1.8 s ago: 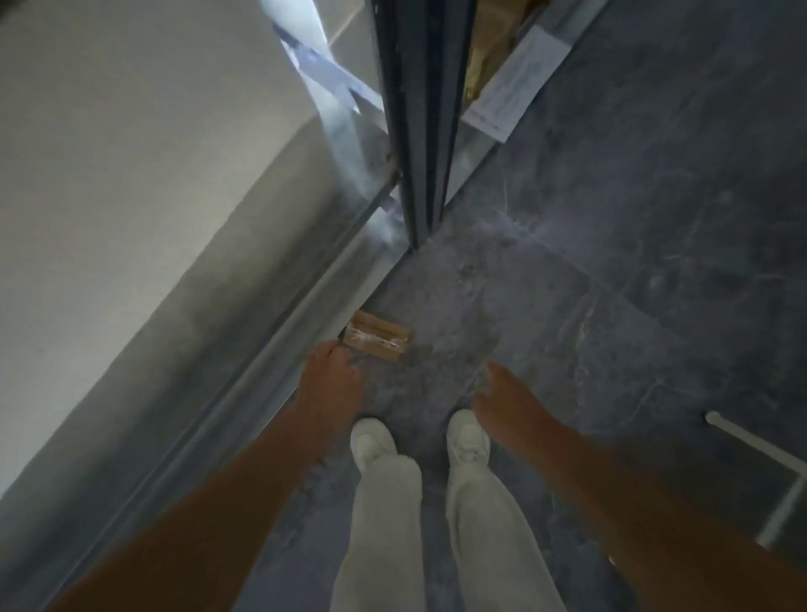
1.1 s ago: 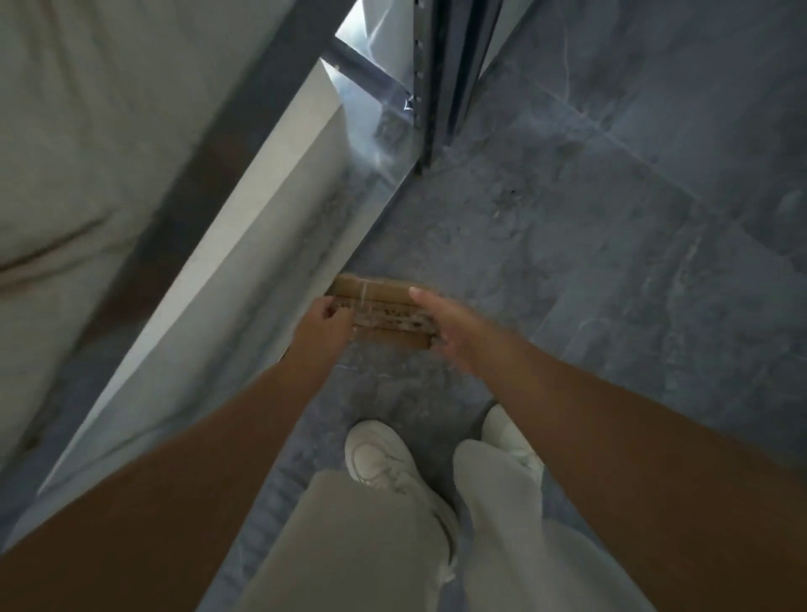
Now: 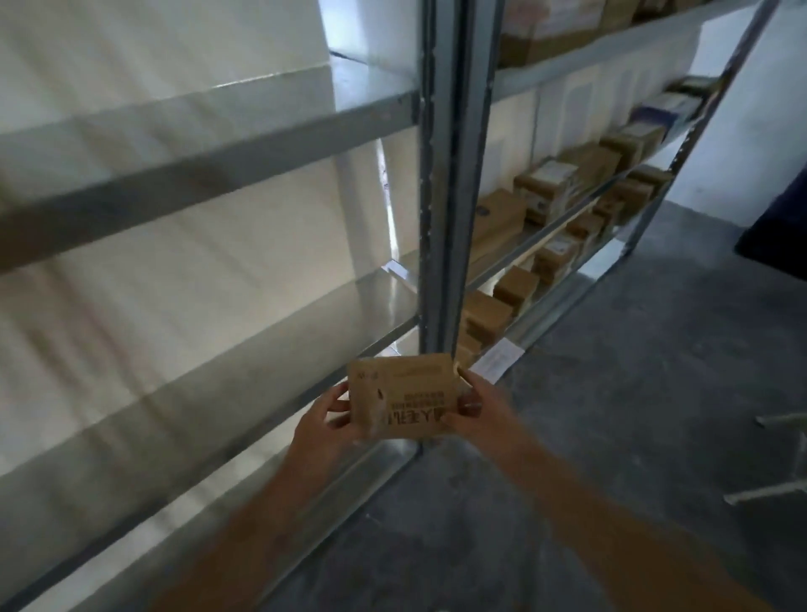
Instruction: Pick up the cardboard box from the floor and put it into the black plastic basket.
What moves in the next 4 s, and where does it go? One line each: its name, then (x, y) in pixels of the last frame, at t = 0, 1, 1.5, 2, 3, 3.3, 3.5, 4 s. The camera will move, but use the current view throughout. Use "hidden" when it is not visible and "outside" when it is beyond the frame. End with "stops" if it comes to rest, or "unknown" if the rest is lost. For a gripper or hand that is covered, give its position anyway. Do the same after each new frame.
small taped cardboard box with white and blue barcode label: (403, 396) outside hidden hidden outside outside outside outside

